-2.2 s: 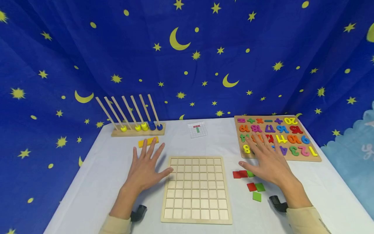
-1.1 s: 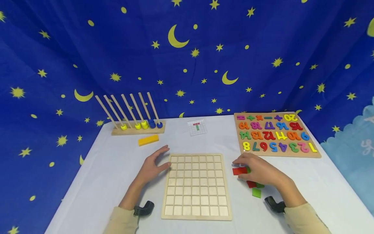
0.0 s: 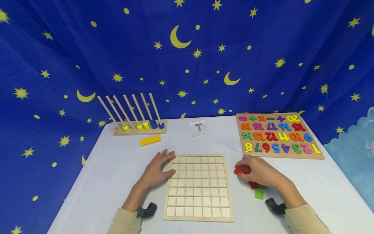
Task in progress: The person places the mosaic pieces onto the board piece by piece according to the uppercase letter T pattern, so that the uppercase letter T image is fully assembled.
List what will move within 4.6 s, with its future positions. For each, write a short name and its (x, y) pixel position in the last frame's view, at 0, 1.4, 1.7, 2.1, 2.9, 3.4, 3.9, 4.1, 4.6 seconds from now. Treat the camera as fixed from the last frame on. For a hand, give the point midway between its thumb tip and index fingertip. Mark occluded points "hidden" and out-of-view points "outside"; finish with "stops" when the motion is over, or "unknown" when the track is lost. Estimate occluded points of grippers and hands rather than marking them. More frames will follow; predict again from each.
red square tile: (238, 171) (223, 166) (218, 165) (212, 165) (203, 164) (196, 165) (190, 166) stops
right hand: (235, 174) (220, 168) (215, 168) (210, 167) (199, 165) (193, 166) (188, 167) stops

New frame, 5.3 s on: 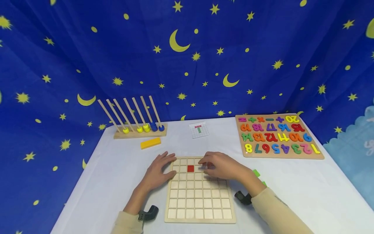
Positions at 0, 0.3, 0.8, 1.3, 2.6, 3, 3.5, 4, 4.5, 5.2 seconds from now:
red square tile: (248, 175) (248, 175) (248, 175) (248, 175) (246, 173) (243, 173) (236, 169) (223, 165) (212, 165) (202, 166)
right hand: (200, 169) (209, 170) (225, 169) (237, 174) (242, 175) (238, 176) (230, 171) (217, 168) (207, 167) (197, 168)

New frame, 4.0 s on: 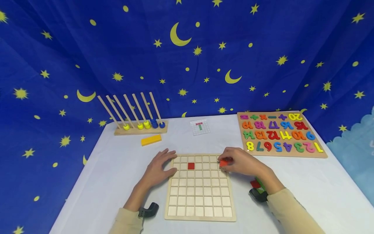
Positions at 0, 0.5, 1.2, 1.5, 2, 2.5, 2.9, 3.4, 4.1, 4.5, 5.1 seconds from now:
red square tile: (224, 163) (213, 163) (202, 164) (199, 165) stops
right hand: (218, 166) (208, 165) (198, 166) (194, 168) (195, 168) (197, 167) (202, 165) (214, 165) (233, 171) (244, 180) (248, 180)

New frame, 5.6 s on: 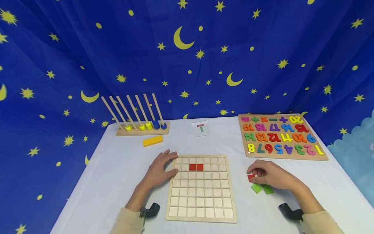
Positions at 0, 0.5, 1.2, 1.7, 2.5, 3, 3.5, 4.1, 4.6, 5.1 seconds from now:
red square tile: (251, 177) (253, 176) (254, 173) (251, 168) (230, 159) (220, 162) (214, 164) (210, 166) stops
right hand: (249, 178) (248, 178) (249, 172) (247, 171) (226, 161) (215, 164) (210, 165) (207, 168) (206, 168) (210, 167)

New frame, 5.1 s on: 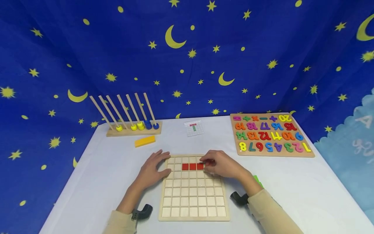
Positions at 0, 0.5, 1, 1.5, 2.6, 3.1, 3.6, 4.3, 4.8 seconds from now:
green square tile: (249, 186) (249, 186) (249, 186) (247, 189) (248, 177) (244, 178) (232, 169) (213, 165) (202, 169)
right hand: (203, 166) (216, 169) (238, 177) (243, 186) (244, 179) (241, 179) (230, 170) (211, 167) (200, 169)

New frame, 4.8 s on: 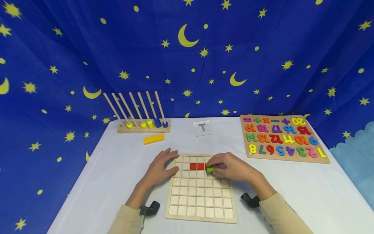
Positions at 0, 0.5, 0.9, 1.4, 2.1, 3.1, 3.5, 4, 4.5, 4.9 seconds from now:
green square tile: (210, 170) (204, 174) (201, 175) stops
green square tile: (266, 189) (266, 189) (266, 189) (266, 189) (266, 189) (266, 189) (266, 189) (266, 189) (261, 183) (256, 173)
green square tile: (273, 197) (273, 197) (273, 197) (273, 197) (273, 197) (273, 197) (273, 197) (273, 197) (265, 191) (259, 183)
right hand: (208, 170) (202, 177) (200, 176) (201, 176) (205, 173) (239, 176) (250, 182) (263, 193) (257, 185) (251, 172)

